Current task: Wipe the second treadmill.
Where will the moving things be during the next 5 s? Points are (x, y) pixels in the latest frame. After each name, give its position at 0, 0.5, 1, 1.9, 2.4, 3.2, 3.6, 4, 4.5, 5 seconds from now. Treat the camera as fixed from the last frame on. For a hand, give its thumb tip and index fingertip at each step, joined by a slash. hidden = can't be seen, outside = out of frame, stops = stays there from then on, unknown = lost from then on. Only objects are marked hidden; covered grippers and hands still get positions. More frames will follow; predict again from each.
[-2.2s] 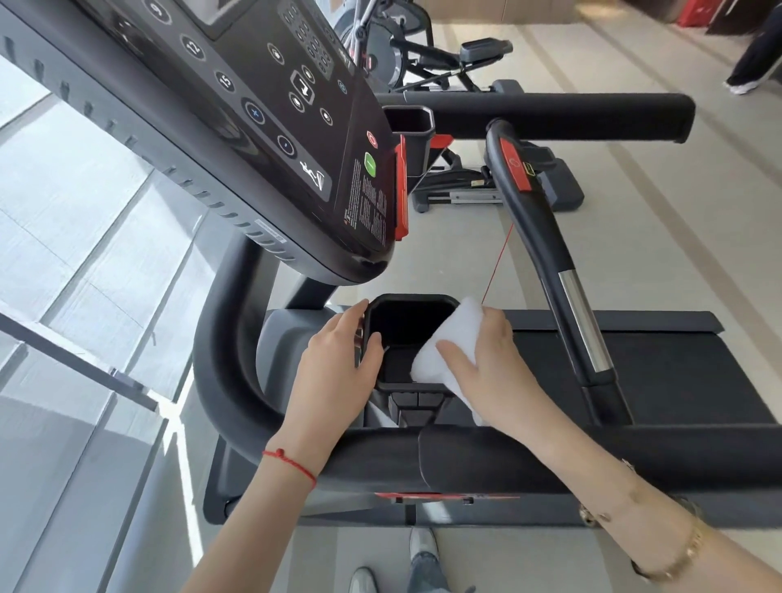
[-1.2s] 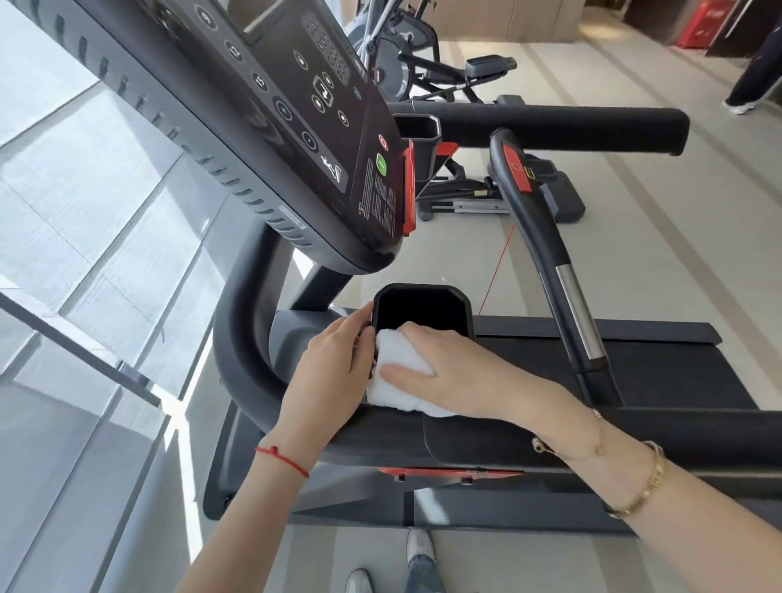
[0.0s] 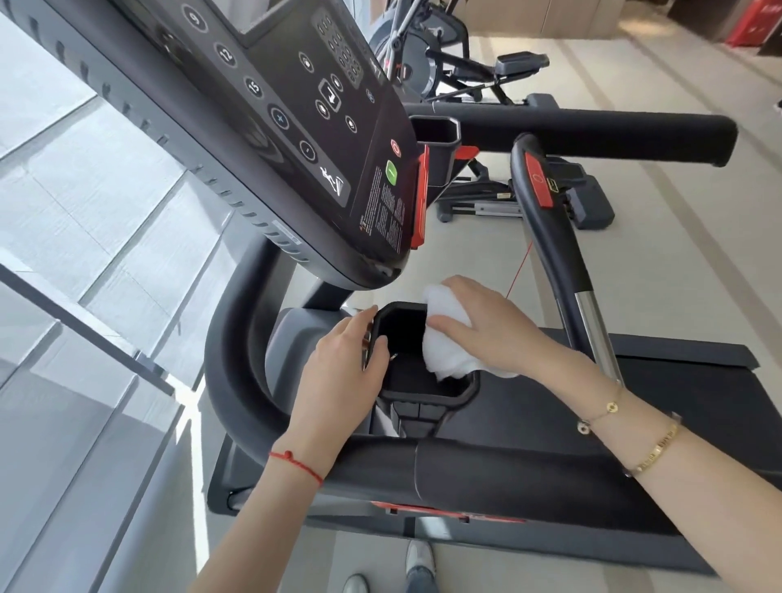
white cleaning cloth: (450, 335) (454, 342) (457, 347) (449, 331) (438, 331) (460, 364) (437, 334) (409, 328) (462, 374) (477, 346)
right hand: (428, 315)/(436, 291) (442, 315)/(458, 294) (444, 322)/(470, 293) (433, 320)/(436, 287) (429, 320)/(436, 284) (448, 342)/(479, 322) (423, 325)/(418, 286) (392, 318)/(392, 290) (452, 349)/(485, 341) (471, 315)/(480, 296)

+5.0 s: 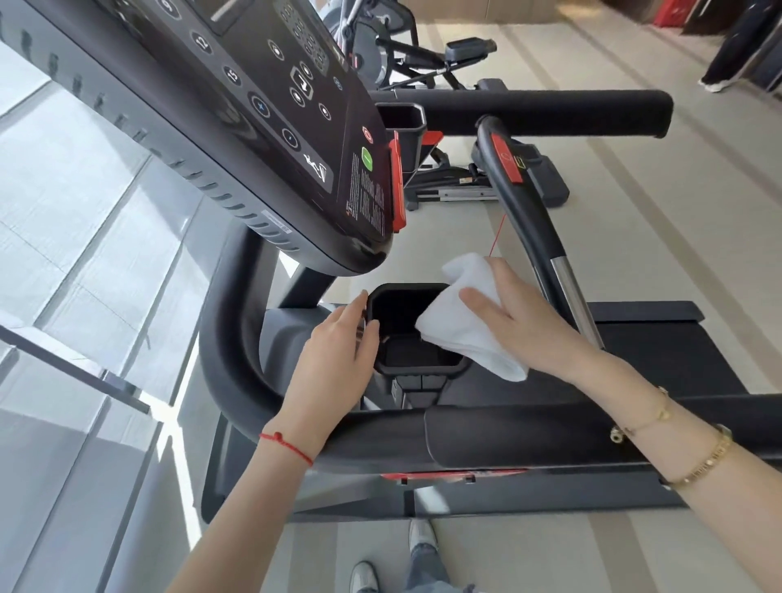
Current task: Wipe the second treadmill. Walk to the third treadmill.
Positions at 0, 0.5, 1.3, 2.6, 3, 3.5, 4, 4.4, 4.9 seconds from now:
white cleaning cloth: (468, 315) (392, 380) (361, 339) (402, 310) (446, 321) (494, 364) outside outside outside
left hand: (372, 320)/(367, 286) (359, 321)/(363, 292) (333, 326)/(342, 302) (376, 328)/(369, 290) (376, 326)/(367, 290) (371, 335)/(379, 300) (448, 452)/(478, 423) outside outside
right hand: (460, 287)/(465, 269) (377, 377)/(399, 359) (347, 298)/(371, 300) (380, 298)/(385, 272) (428, 306)/(454, 278) (483, 339)/(518, 315) (561, 582)/(616, 542) outside outside

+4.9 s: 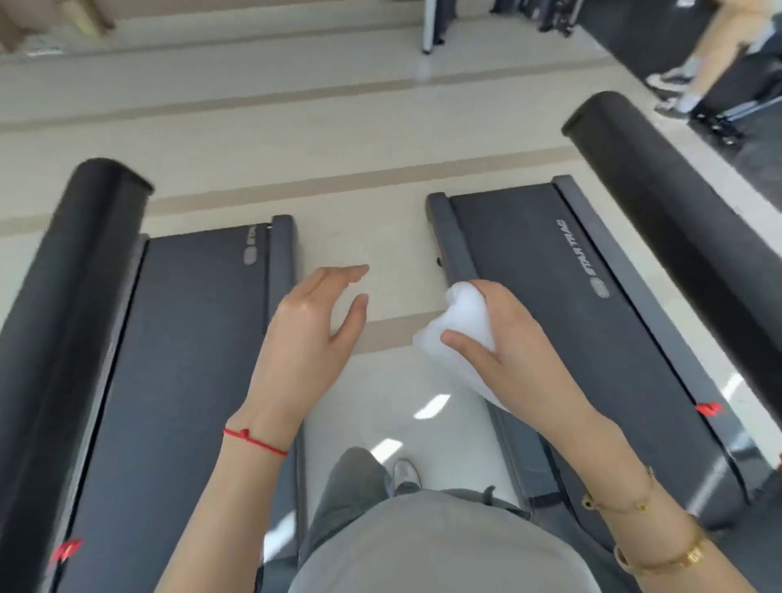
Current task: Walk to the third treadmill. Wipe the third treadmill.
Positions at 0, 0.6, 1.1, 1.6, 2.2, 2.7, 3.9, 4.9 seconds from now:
white cleaning cloth: (459, 337) (556, 199) (641, 133) (624, 145) (607, 118) (602, 114) (663, 188) (684, 213)
left hand: (358, 299)/(363, 272) (492, 145)/(508, 130) (583, 91)/(606, 79) (610, 96)/(624, 99) (607, 97)/(625, 101) (606, 98)/(622, 104) (663, 134)/(674, 147) (688, 172)/(699, 179)
right hand: (447, 329)/(457, 288) (552, 184)/(575, 166) (644, 118)/(697, 107) (631, 109)/(656, 137) (635, 89)/(647, 110) (630, 90)/(640, 108) (707, 164)/(717, 177) (696, 179)/(730, 209)

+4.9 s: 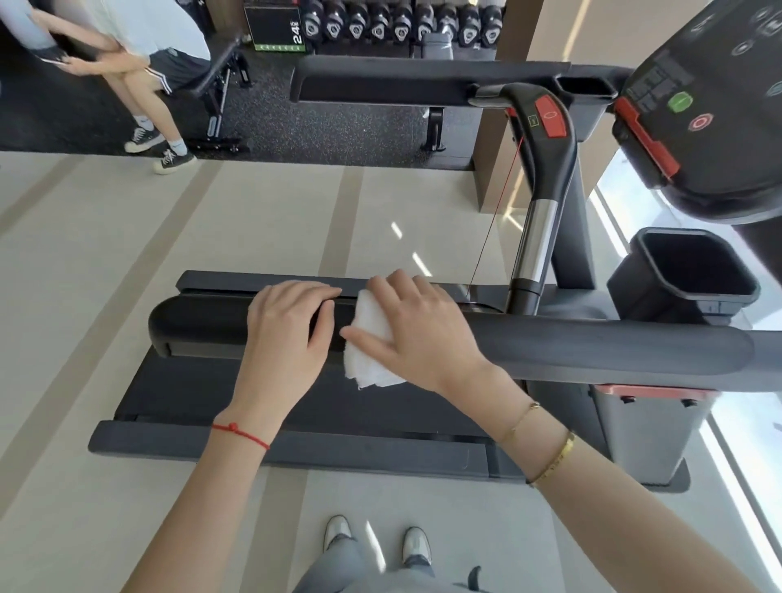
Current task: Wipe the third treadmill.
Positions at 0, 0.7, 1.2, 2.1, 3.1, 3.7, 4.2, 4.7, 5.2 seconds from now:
white cleaning cloth: (371, 340) (282, 336) (231, 332) (203, 327) (212, 326) (421, 345) (555, 353) (598, 358) (622, 365)
left hand: (326, 306)/(335, 297) (192, 299)/(207, 288) (182, 299)/(196, 285) (176, 300)/(194, 289) (175, 301)/(193, 289) (327, 309)/(335, 304) (494, 319)/(495, 314) (546, 323)/(542, 316) (563, 326)/(562, 317)
right hand: (349, 322)/(381, 296) (271, 306)/(291, 291) (219, 306)/(244, 286) (183, 298)/(216, 284) (200, 289)/(232, 285) (430, 305)/(434, 298) (577, 311)/(574, 311) (615, 318)/(609, 314) (632, 336)/(624, 311)

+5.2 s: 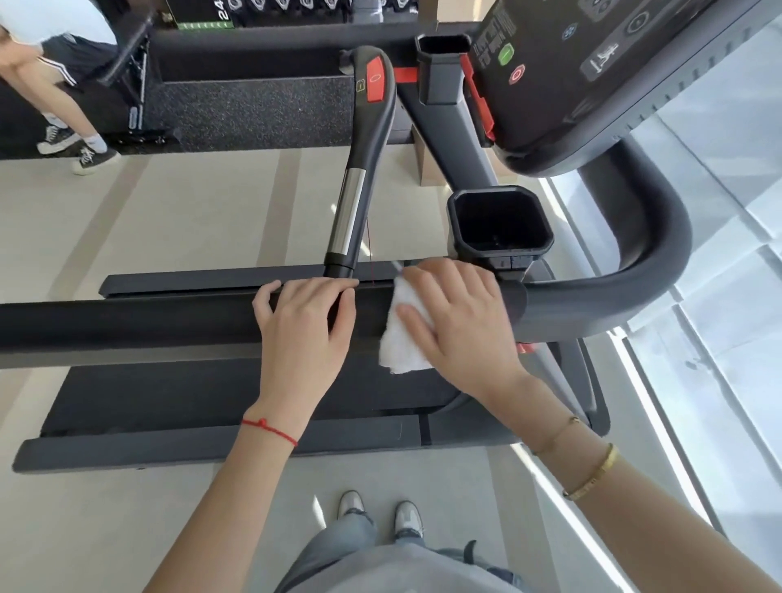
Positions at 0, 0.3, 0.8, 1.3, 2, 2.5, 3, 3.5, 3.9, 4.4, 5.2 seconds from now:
white cleaning cloth: (406, 328) (443, 322) (298, 330) (143, 331) (4, 332) outside outside outside (52, 323) (138, 334) (464, 316)
left hand: (345, 294)/(354, 286) (343, 293)/(353, 284) (245, 301)/(254, 289) (80, 308)/(97, 295) outside outside outside outside outside (81, 307)/(107, 294) (394, 292)/(398, 281)
right hand: (406, 298)/(413, 273) (449, 285)/(451, 268) (281, 301)/(304, 279) (105, 306)/(162, 282) outside/(33, 285) outside/(24, 290) outside/(23, 291) outside/(29, 292) (50, 280)/(85, 294) (124, 303)/(158, 285) (464, 302)/(455, 272)

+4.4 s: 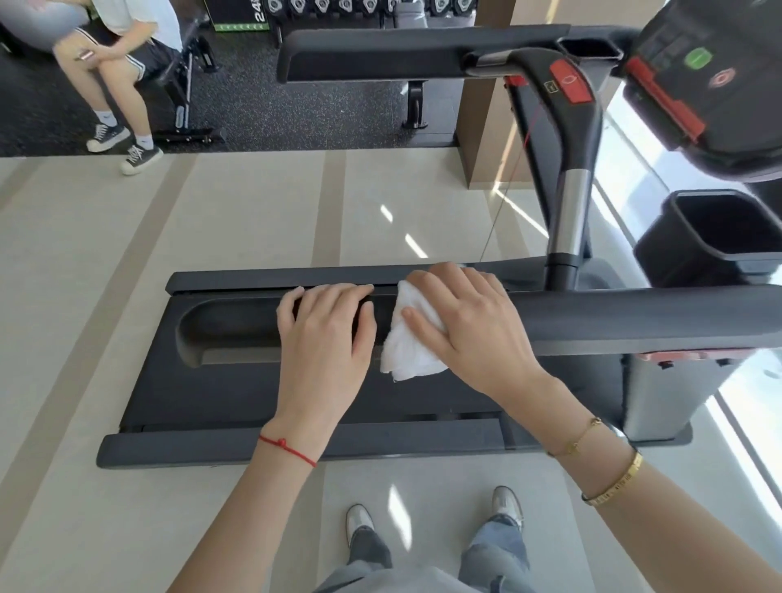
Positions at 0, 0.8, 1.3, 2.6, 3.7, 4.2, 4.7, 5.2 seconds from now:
white cleaning cloth: (411, 333) (742, 322) (692, 216) (740, 228) (679, 214) (678, 215) (748, 234) (737, 237)
left hand: (362, 305)/(368, 293) (664, 296)/(657, 286) (697, 231)/(678, 217) (700, 226)/(667, 199) (700, 226)/(669, 208) (703, 225)/(672, 204) (697, 230)/(682, 208) (696, 229)/(685, 206)
right hand: (411, 302)/(417, 284) (751, 308)/(720, 277) (690, 195)/(672, 174) (753, 226)/(769, 204) (685, 216)/(657, 184) (679, 215)/(657, 184) (760, 224)/(781, 232) (743, 234)/(766, 236)

